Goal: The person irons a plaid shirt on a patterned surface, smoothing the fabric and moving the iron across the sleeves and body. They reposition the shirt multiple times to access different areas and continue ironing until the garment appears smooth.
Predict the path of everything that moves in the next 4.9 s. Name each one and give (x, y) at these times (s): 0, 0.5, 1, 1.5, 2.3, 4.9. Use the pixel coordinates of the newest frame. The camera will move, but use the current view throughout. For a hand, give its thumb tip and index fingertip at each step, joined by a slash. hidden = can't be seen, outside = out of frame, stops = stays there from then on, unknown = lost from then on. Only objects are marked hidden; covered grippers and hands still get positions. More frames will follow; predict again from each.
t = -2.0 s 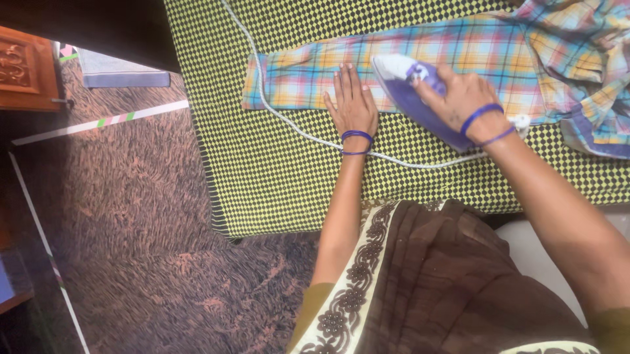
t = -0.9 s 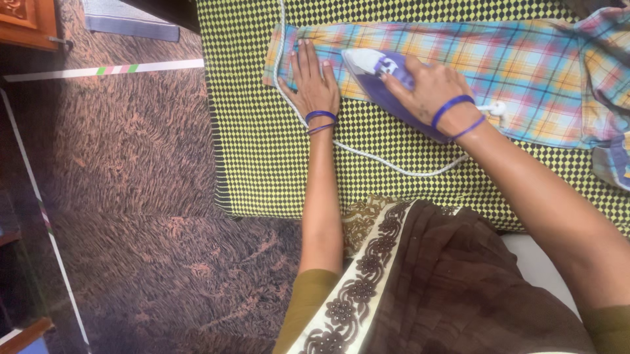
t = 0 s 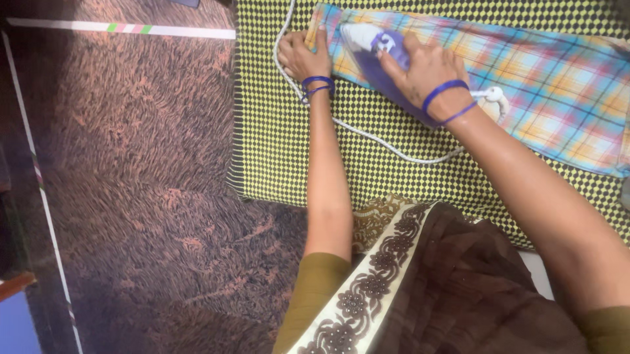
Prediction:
purple and white iron: (391, 71) (389, 87) (391, 75) (441, 58) (513, 87) hidden
colorful plaid shirt: (532, 88) (531, 86) (589, 99) stops
left hand: (323, 28)/(307, 35) (308, 26)/(307, 34) (309, 49)/(305, 27) (364, 32)/(355, 6) (398, 37)/(387, 5) (480, 56)/(480, 26)
right hand: (383, 57)/(407, 50) (377, 83)/(399, 64) (374, 65)/(396, 49) (438, 39)/(462, 29) (519, 64)/(540, 67) unknown

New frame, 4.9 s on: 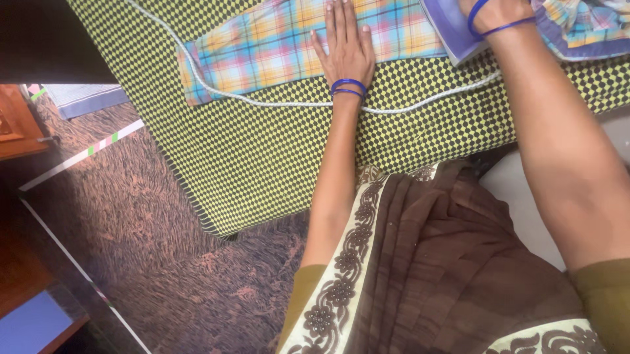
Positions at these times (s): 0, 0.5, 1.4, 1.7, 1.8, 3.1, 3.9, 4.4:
purple and white iron: hidden (457, 38) (389, 40) (330, 69) (285, 100) (210, 184) stops
colorful plaid shirt: (399, 28) (399, 28) (399, 28) (399, 28) (399, 28) (380, 48) (420, 50) (434, 46)
left hand: (364, 28)/outside (356, 53)/(341, 26) (410, 89)/(389, 77) (347, 111)/(321, 95) (302, 139)/(271, 125) (254, 213)/(233, 238) (232, 68)/(217, 61) (355, 84)/(304, 84)

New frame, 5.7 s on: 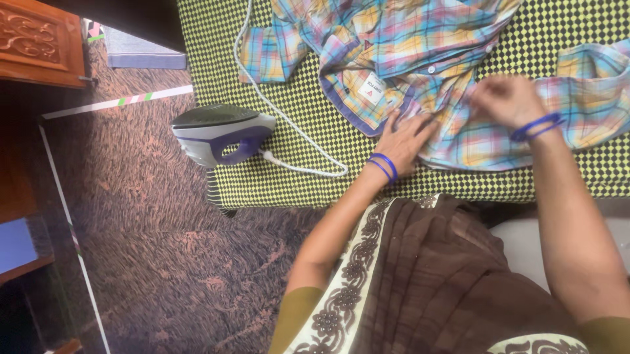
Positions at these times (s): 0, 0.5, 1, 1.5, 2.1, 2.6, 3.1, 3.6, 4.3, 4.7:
colorful plaid shirt: (433, 69) (409, 54) (418, 42) (439, 37) outside (374, 4) (367, 8) (413, 31) (409, 88) (408, 92)
left hand: (414, 153)/(436, 121) (364, 121)/(365, 117) outside outside outside outside (421, 67)/(422, 51) (399, 87)/(388, 98) (404, 136)/(408, 128) (415, 143)/(410, 126)
right hand: (474, 95)/(475, 97) outside outside outside outside outside outside outside (471, 125)/(487, 115) (437, 152)/(434, 131)

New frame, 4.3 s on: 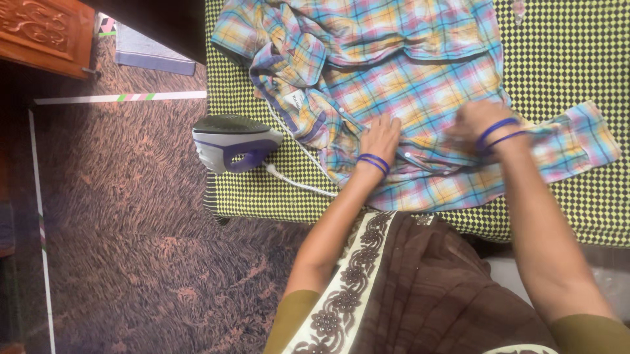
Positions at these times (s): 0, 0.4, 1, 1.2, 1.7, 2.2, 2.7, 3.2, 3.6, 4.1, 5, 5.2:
colorful plaid shirt: (399, 93) (397, 96) (397, 83) (398, 76) (394, 56) (394, 42) (394, 33) (390, 33) (391, 24) (390, 30) stops
left hand: (390, 139)/(393, 132) (398, 146)/(396, 130) (349, 104)/(347, 99) (388, 104)/(374, 67) (444, 52)/(446, 40) (427, 55)/(426, 38) (434, 21)/(442, 7) (435, 26)/(444, 5) (447, 1)/outside (426, 13)/(422, 8) (436, 4)/(435, 9) (438, 2)/(435, 5)
right hand: (448, 135)/(462, 130) (417, 157)/(416, 138) (566, 74)/(559, 68) (553, 51)/(550, 41) (467, 30)/(476, 13) (469, 40)/(473, 44) (461, 18)/(462, 10) (457, 24)/(460, 13) (467, 26)/(467, 17) (469, 23)/(466, 14) (446, 14)/(446, 6) (446, 9)/(448, 2)

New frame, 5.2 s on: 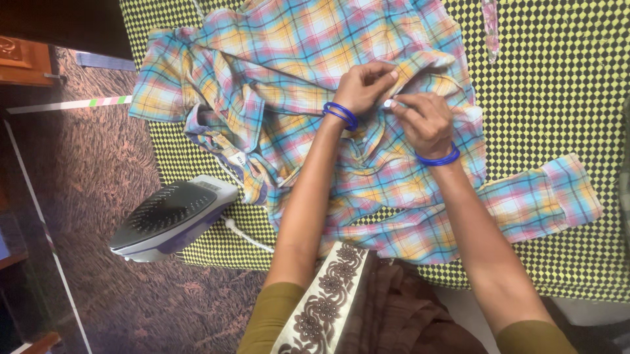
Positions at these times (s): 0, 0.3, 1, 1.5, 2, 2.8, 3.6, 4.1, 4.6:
left hand: (394, 78)/(394, 72) (387, 96)/(389, 82) (388, 96)/(390, 82) (393, 100)/(401, 90) (393, 110)/(399, 100) (391, 101)/(391, 83) (391, 99)/(388, 85) (391, 92)/(389, 82) (394, 96)/(392, 87)
right hand: (395, 108)/(395, 105) (399, 103)/(401, 103) (399, 105)/(398, 102) (401, 103)/(404, 103) (406, 102)/(403, 89) (404, 101)/(402, 92) (401, 97)/(402, 88) stops

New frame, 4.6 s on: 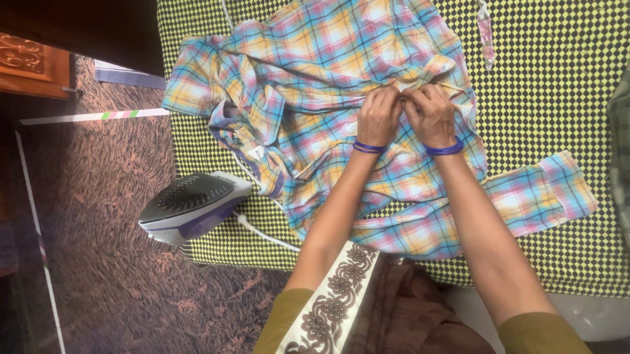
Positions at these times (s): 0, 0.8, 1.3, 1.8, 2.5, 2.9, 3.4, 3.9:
colorful plaid shirt: (348, 118) (353, 114) (350, 119) (353, 115) (361, 122) (366, 142) (367, 171) (358, 189)
left hand: (399, 100)/(397, 91) (401, 113)/(396, 99) (400, 113)/(385, 88) (393, 123)/(386, 96) (386, 150)/(372, 128) (338, 185)/(318, 165) (335, 212)/(317, 190) (312, 217)/(293, 195)
right hand: (406, 99)/(406, 92) (461, 84)/(485, 80) (442, 80)/(462, 67) (472, 44)/(482, 46) (455, 85)/(479, 88) (460, 89)/(467, 80) (449, 133)/(457, 117) (358, 150)/(354, 142)

